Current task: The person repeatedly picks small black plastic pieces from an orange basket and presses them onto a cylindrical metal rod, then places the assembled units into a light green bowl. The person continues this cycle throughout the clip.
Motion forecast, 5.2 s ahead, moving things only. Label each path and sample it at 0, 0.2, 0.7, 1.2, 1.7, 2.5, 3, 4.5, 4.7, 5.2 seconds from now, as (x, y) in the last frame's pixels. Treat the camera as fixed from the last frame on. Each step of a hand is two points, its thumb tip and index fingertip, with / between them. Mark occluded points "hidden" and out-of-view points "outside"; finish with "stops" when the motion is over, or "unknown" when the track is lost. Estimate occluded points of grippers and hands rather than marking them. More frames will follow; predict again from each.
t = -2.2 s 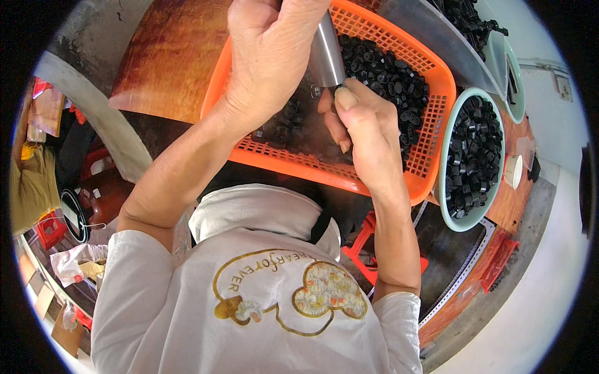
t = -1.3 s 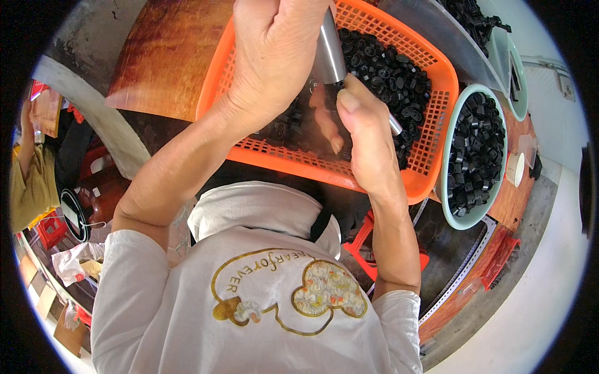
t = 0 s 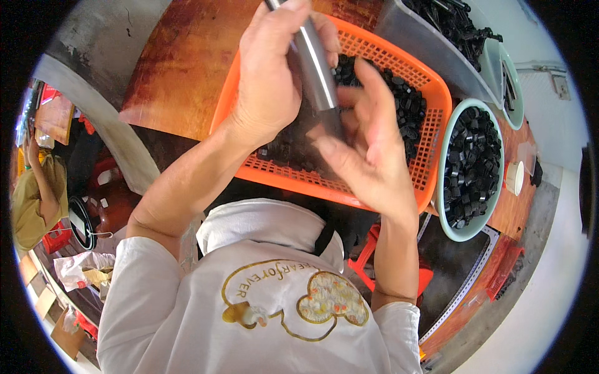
steel tube with side hole: (307, 49) (290, 42) (273, 43) (272, 38) (308, 20) (310, 28) (303, 28) (295, 21) (305, 25) (312, 42)
black plastic threaded insert: (331, 123) (319, 126) (314, 121) (314, 119) (330, 105) (327, 107) (323, 101) (323, 94) (325, 94) (327, 109)
left hand: outside/(311, 16) outside/(287, 13) outside/(268, 4) outside outside/(317, 6) outside/(315, 5) outside/(305, 3) outside outside outside
right hand: (319, 142)/(361, 65) (311, 142)/(342, 91) (313, 140)/(338, 94) (311, 134)/(344, 83) (328, 118)/(356, 80) (320, 120)/(353, 79) (319, 114)/(342, 75) (351, 82)/(349, 62) (342, 80)/(318, 78) (332, 101)/(322, 101)

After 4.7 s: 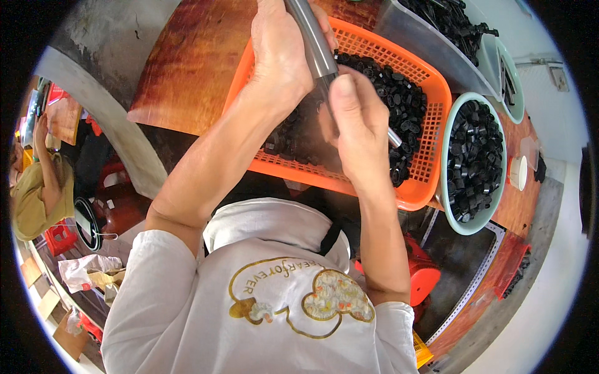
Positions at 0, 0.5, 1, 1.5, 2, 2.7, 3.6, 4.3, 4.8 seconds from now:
steel tube with side hole: (307, 24) (314, 40) (329, 48) (324, 46) (325, 48) (320, 41) (356, 50) (343, 65) (340, 63)
black plastic threaded insert: (328, 87) (331, 102) (336, 121) (333, 119) (336, 119) (341, 99) (385, 103) (345, 121) (345, 119)
left hand: outside outside outside/(328, 14) outside/(329, 11) outside/(331, 18) outside/(312, 2) outside/(338, 7) outside/(348, 15) outside/(343, 6)
right hand: (343, 72)/(321, 74) (335, 93)/(325, 95) (374, 63)/(346, 56) (310, 157)/(389, 44) (306, 147)/(397, 42) (323, 120)/(349, 91) (370, 110)/(390, 77) (323, 134)/(361, 76) (319, 133)/(362, 90)

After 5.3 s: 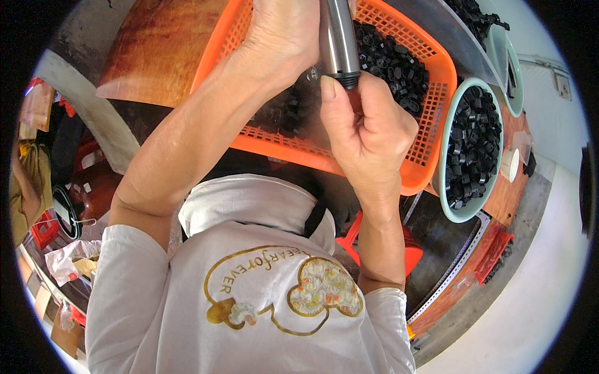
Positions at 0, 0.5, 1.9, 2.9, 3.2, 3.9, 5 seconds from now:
steel tube with side hole: (337, 21) (335, 22) (342, 26) (353, 34) (348, 34) (354, 15) outside
black plastic threaded insert: (346, 81) (341, 83) (337, 91) (343, 101) (340, 98) (343, 93) (306, 59)
right hand: (317, 82)/(348, 103) (313, 83)/(346, 97) (300, 124)/(367, 28) (312, 124)/(373, 24) (306, 119)/(371, 25) (319, 104)/(399, 43) (441, 69)/(441, 61)

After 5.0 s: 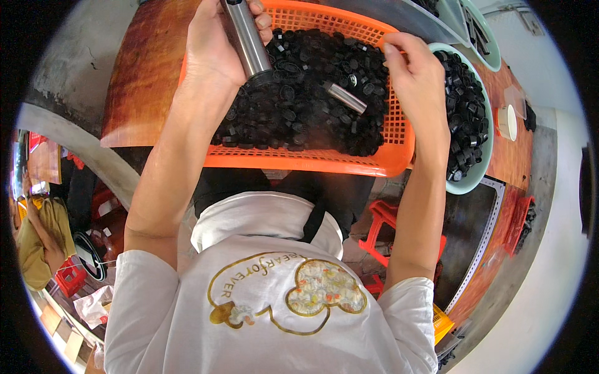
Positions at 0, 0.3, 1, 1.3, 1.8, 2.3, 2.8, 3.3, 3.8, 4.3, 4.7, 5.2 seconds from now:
steel tube with side hole: (243, 26) (252, 27) (276, 48) (276, 48) (275, 46) (275, 46) (272, 47) (272, 46) (283, 50) (292, 58) (287, 54) (296, 56)
black plastic threaded insert: (262, 79) (260, 89) (266, 115) (266, 115) (264, 115) (264, 116) (262, 116) (262, 114) (272, 120) (280, 129) stops
small black plastic button cap: hidden hidden hidden hidden hidden hidden hidden (360, 50) (332, 32) (318, 17) (302, 24) (313, 25)
left hand: outside outside/(259, 2) outside/(300, 21) outside/(299, 24) outside/(299, 21) outside/(300, 20) outside/(297, 23) outside/(301, 20) outside/(297, 21) outside/(308, 22) outside/(301, 20) outside/(320, 27)
right hand: (388, 46)/(387, 38) (359, 57)/(359, 50) (339, 66)/(344, 54) (344, 64)/(346, 52) (348, 61)/(347, 48) (342, 62)/(346, 49) (353, 59)/(356, 48) (353, 52)/(352, 37) (330, 39)/(322, 28) (320, 26)/(321, 9) (305, 37)/(309, 18) (308, 37)/(322, 7)

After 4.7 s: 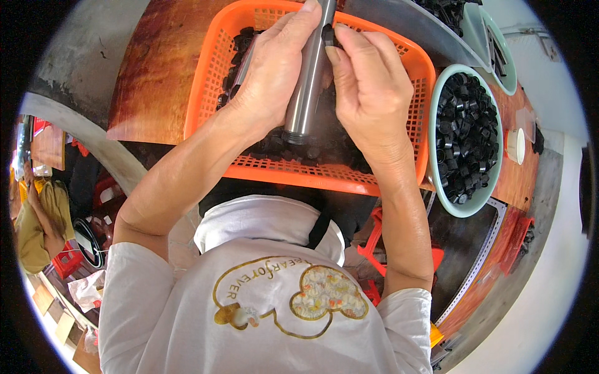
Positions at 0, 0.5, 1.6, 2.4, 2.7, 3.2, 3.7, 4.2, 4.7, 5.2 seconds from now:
steel tube with side hole: (311, 65) (320, 70) (353, 74) (358, 65) (356, 66) (355, 65) (360, 58) (352, 42) (358, 65) (351, 67)
black plastic threaded insert: (295, 137) (293, 140) (309, 133) hidden hidden hidden hidden hidden (371, 130) (368, 132)
small black plastic button cap: (329, 36) (342, 40) (371, 49) (369, 63) hidden hidden hidden hidden (358, 48) hidden
left hand: (308, 4)/(328, 30) (322, 5)/(348, 40) (358, 46)/(369, 52) (360, 77)/(370, 45) (361, 77)/(367, 46) (384, 77)/(365, 46) (380, 73)/(368, 46) (356, 47)/(346, 23) outside/(360, 13) (320, 2)/(352, 17)
right hand: (332, 50)/(338, 30) (336, 52)/(354, 21) (382, 50)/(365, 31) (376, 61)/(363, 46) (375, 58)/(364, 49) (370, 53)/(353, 34) (370, 54)/(355, 36) (380, 34)/(357, 6) (349, 52)/(342, 48) (341, 55)/(328, 51)

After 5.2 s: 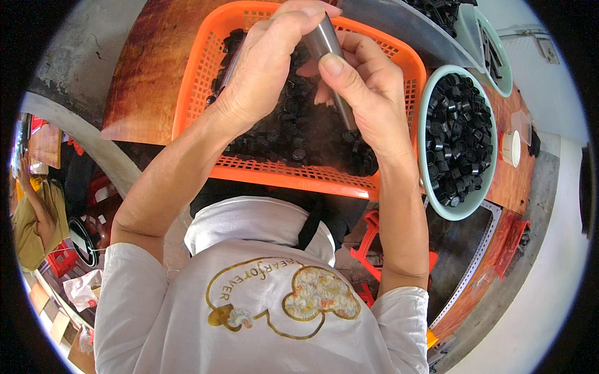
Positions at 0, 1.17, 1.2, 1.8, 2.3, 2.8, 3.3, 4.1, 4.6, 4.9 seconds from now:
steel tube with side hole: (335, 67) (337, 64) (338, 64) (330, 66) (330, 70) (324, 59) (326, 52) (297, 52) (294, 49) (327, 79)
black plastic threaded insert: (352, 133) hidden hidden hidden hidden hidden hidden hidden hidden (334, 143)
left hand: (302, 3)/(337, 17) (359, 53)/(359, 37) (362, 57)/(361, 35) (351, 79)/(346, 41) (354, 88)/(357, 46) (355, 77)/(342, 38) (348, 61)/(353, 29) (322, 58)/(312, 49) (302, 47)/(304, 44) outside/(368, 18)
right hand: (323, 55)/(313, 52) (335, 58)/(321, 63) (337, 59)/(319, 64) (339, 69)/(310, 50) (329, 81)/(321, 77) (326, 73)/(308, 73) (320, 62)/(303, 78) (302, 62)/(270, 83) (297, 63)/(267, 91) outside/(287, 63)

